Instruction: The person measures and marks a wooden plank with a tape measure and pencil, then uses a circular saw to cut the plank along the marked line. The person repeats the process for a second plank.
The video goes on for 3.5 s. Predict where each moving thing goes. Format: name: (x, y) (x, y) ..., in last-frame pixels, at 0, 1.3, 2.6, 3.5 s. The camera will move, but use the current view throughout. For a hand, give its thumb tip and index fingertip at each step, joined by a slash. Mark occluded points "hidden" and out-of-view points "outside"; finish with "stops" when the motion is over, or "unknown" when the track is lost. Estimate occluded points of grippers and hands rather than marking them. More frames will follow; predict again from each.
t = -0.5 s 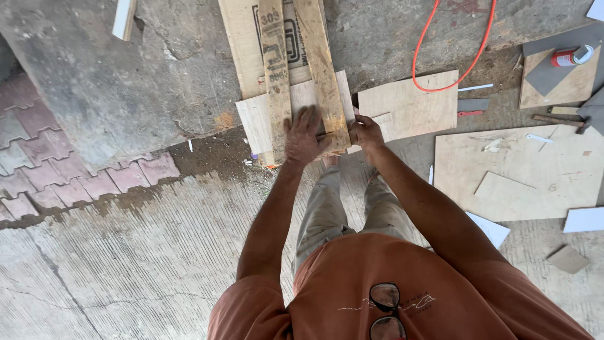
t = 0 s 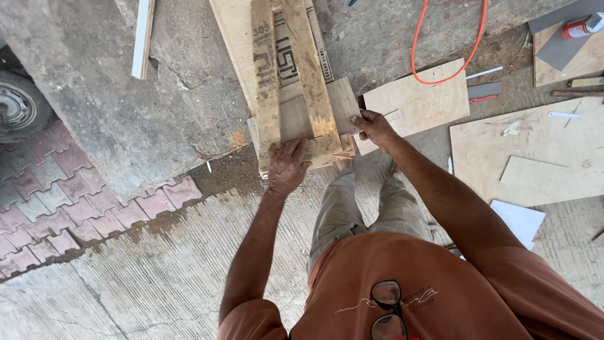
notched plywood panel: (304, 121) (456, 203) (477, 227) (496, 265)
wooden slat frame: (292, 80) (261, 17) stops
left hand: (311, 165)/(304, 140) (379, 201)/(386, 166) (433, 182)/(436, 174) (467, 217)/(469, 207)
right hand: (349, 114)/(348, 120) (486, 260)/(484, 232) (483, 281)/(504, 280) (539, 307)/(547, 301)

